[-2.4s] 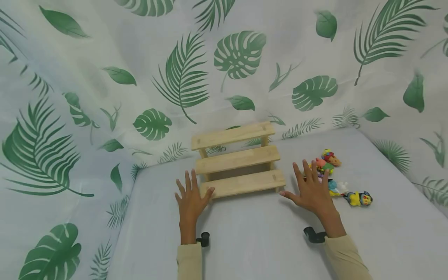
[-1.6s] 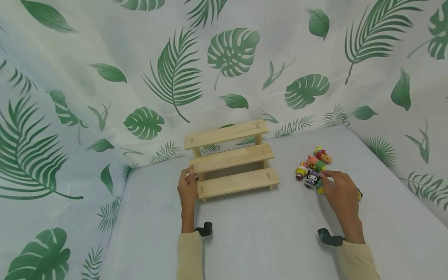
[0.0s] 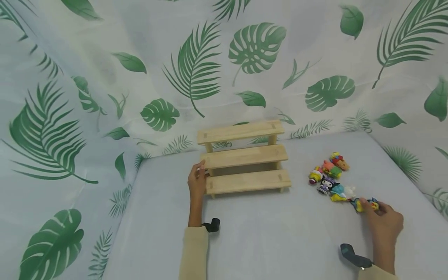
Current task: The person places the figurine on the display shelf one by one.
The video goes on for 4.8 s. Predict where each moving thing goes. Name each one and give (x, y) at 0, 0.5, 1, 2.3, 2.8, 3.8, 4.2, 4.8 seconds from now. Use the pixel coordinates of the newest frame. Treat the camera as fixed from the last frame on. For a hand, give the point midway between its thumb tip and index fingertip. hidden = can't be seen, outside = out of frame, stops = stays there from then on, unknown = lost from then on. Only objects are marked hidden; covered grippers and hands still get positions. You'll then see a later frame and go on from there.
yellow Pikachu figurine with black hood: (367, 205) (367, 207) (371, 209) (388, 203) (372, 191) (334, 165) (315, 152) (277, 134)
right hand: (378, 202) (378, 202) (382, 203) (400, 196) (376, 185) (338, 163) (318, 152) (284, 136)

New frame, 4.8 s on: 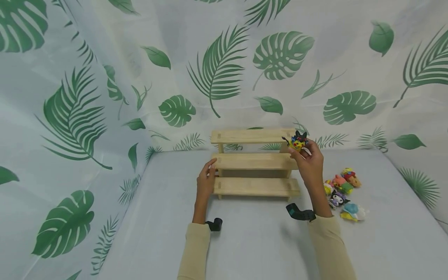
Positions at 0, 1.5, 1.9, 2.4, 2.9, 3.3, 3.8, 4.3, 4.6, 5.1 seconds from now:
yellow Pikachu figurine with black hood: (298, 142) (261, 129) (253, 129) (243, 128) (237, 128) (234, 128) stops
right hand: (300, 144) (266, 132) (257, 133) (248, 132) (242, 132) stops

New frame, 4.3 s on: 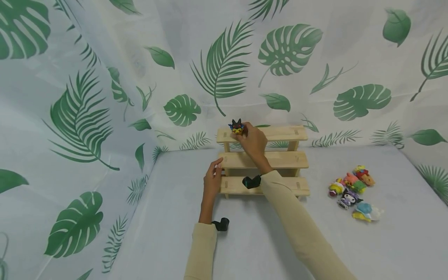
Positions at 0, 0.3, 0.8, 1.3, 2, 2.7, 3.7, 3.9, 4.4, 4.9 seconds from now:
right hand: (244, 129) (244, 129) (246, 131) (261, 142) (292, 177) (360, 200) (373, 208) (372, 210) (375, 211) (380, 209)

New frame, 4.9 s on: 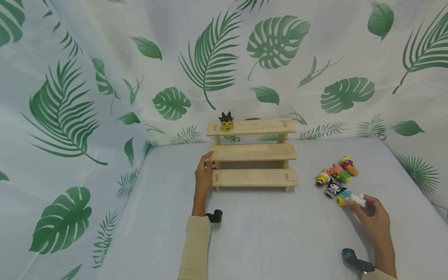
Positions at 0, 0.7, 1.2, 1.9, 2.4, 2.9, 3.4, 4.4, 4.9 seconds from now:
Pikachu figurine with white hood and blue cape: (351, 199) (351, 197) (352, 197) (364, 200) (355, 193) (344, 182) (328, 166) (280, 117) (272, 116)
right hand: (363, 198) (359, 194) (360, 195) (364, 192) (361, 191) (347, 181) (331, 166) (285, 120) (278, 118)

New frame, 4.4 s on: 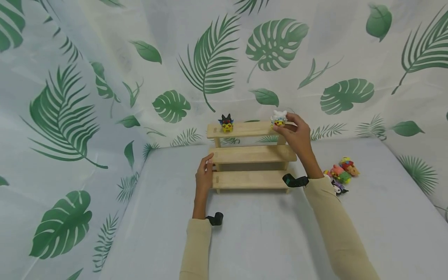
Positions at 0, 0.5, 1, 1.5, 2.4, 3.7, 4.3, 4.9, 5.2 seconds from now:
Pikachu figurine with white hood and blue cape: (279, 119) (272, 118) (270, 117) stops
right hand: (285, 121) (278, 120) (276, 119) (277, 121) (277, 121) (315, 143) (365, 174) (351, 186) (346, 187)

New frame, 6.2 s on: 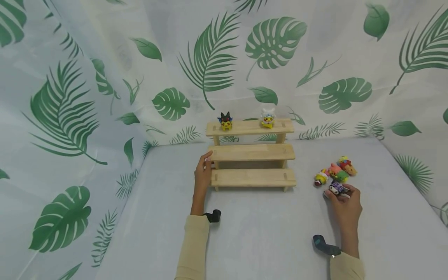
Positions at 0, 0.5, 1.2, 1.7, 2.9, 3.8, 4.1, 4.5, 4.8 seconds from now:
purple and black Kuromi figurine: (338, 189) (342, 182) (337, 174) (324, 168) (269, 145) (244, 147) (240, 146) (233, 146) (227, 145)
right hand: (344, 187) (346, 181) (339, 173) (325, 166) (273, 147) (251, 149) (247, 148) (240, 148) (235, 148)

